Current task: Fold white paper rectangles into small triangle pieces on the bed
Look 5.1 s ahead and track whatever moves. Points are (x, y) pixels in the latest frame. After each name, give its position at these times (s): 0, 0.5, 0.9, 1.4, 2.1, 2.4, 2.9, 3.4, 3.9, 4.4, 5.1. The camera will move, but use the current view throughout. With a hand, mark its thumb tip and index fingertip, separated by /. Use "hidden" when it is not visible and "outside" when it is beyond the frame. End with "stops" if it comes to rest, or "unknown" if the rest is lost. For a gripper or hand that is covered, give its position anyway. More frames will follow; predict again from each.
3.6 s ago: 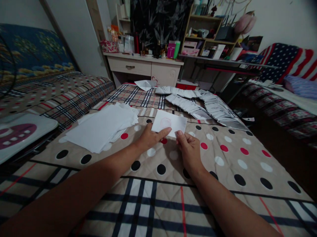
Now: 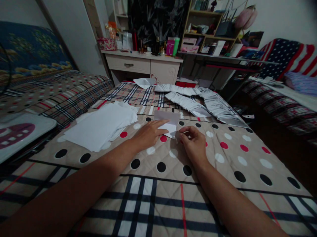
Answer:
left hand: (160, 134)/(169, 133) (168, 142)/(174, 128) (163, 134)/(168, 134) (166, 144)/(170, 143) (167, 142)/(167, 142) (167, 141)/(165, 141) (167, 137)/(161, 139) (165, 133)/(160, 136) stops
right hand: (180, 134)/(179, 131) (179, 132)/(179, 120) (180, 131)/(175, 128) (179, 135)/(177, 130) (178, 135)/(178, 132) stops

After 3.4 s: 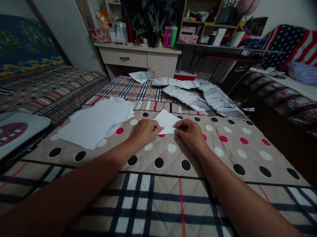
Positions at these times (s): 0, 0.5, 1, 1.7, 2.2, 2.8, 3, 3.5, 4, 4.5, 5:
left hand: (163, 128)/(158, 132) (162, 128)/(157, 133) (163, 128)/(157, 132) (163, 128)/(156, 131) (163, 126)/(156, 125) (164, 128)/(166, 127) (166, 134)/(170, 131) (152, 123)/(159, 127) (155, 121)/(155, 123) (159, 126)/(159, 131) (158, 128)/(159, 132)
right hand: (176, 130)/(176, 127) (176, 130)/(176, 127) (176, 131)/(175, 128) (172, 131)/(174, 128) (172, 131)/(173, 130) (172, 131)/(169, 127) (175, 130)/(170, 127) (180, 133)/(170, 124) (174, 132)/(167, 124) (169, 140)/(161, 140) (169, 141)/(159, 142)

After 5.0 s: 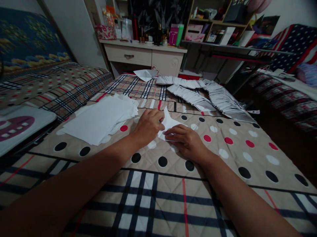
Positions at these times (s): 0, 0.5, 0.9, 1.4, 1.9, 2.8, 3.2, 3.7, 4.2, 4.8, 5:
white folded paper sheet: (169, 124) (167, 123) (166, 123) (165, 123) (165, 123) (164, 123) (164, 122) (163, 120) (167, 123) (168, 124) (168, 125)
left hand: (162, 127)/(163, 131) (160, 133)/(163, 133) (165, 135)/(163, 135) (165, 135)/(161, 135) (163, 135)/(160, 136) (163, 135)/(163, 130) (163, 134)/(167, 129) (162, 135)/(164, 135) (162, 135)/(166, 132) (163, 124)/(160, 115) (163, 118)/(159, 114)
right hand: (173, 141)/(163, 141) (172, 137)/(163, 138) (170, 130)/(175, 131) (172, 126)/(172, 127) (170, 127)/(172, 128) (171, 125)/(172, 126) (171, 125)/(171, 127) (164, 125)/(161, 117) (151, 154)/(163, 125) (153, 155)/(164, 127) (154, 154)/(165, 128)

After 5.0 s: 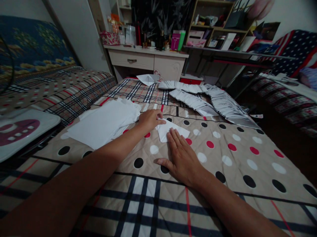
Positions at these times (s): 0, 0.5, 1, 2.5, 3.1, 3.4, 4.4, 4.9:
white folded paper sheet: (170, 130) (170, 131) (170, 130) (168, 135) (168, 137) stops
left hand: (165, 122)/(161, 119) (165, 120)/(162, 118) (165, 134)/(165, 119) (169, 137)/(166, 125) (168, 137)/(165, 125) (169, 138)/(163, 129) (167, 134)/(166, 131) (165, 134)/(164, 135)
right hand: (156, 160)/(167, 134) (164, 148)/(167, 136) (170, 142)/(167, 139) (172, 132)/(176, 125) (181, 130)/(179, 129) (179, 132)/(176, 128) (175, 135)/(173, 134) (177, 134)/(173, 134)

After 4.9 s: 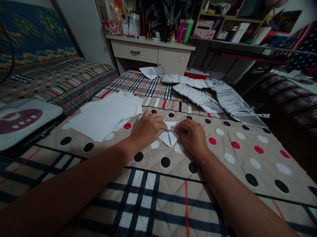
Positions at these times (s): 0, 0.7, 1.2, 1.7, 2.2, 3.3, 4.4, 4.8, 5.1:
white folded paper sheet: (169, 133) (171, 132) (170, 130) (173, 124) (172, 125) (167, 118) (174, 122) (171, 129) (171, 128)
left hand: (166, 129)/(165, 130) (167, 133)/(163, 136) (163, 132)/(163, 113) (165, 119)/(161, 110) (169, 124)/(162, 117) (176, 124)/(169, 118) (158, 117)/(161, 119) (157, 126)/(163, 129) (161, 133)/(166, 133)
right hand: (179, 129)/(175, 130) (177, 130)/(177, 134) (178, 130)/(185, 118) (186, 123)/(188, 123) (178, 128)/(180, 129) (176, 126)/(177, 141) (197, 124)/(190, 125) (188, 134)/(181, 137) (184, 138)/(179, 136)

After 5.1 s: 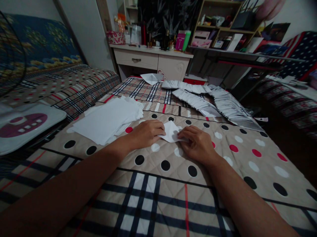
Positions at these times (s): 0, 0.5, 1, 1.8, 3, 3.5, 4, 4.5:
white folded paper sheet: (171, 132) (172, 129) (172, 130) (170, 130) (170, 130) (171, 130) (171, 125) (172, 120)
left hand: (162, 136)/(166, 137) (165, 129)/(164, 134) (164, 126)/(161, 132) (161, 126)/(159, 128) (157, 127)/(155, 122) (160, 127)/(156, 125) (162, 125)/(155, 123) (170, 122)/(165, 125)
right hand: (184, 141)/(179, 140) (182, 130)/(183, 138) (182, 131)/(186, 138) (182, 133)/(187, 139) (183, 136)/(185, 132) (183, 137)/(185, 135) (180, 130)/(184, 129) (181, 128)/(183, 127)

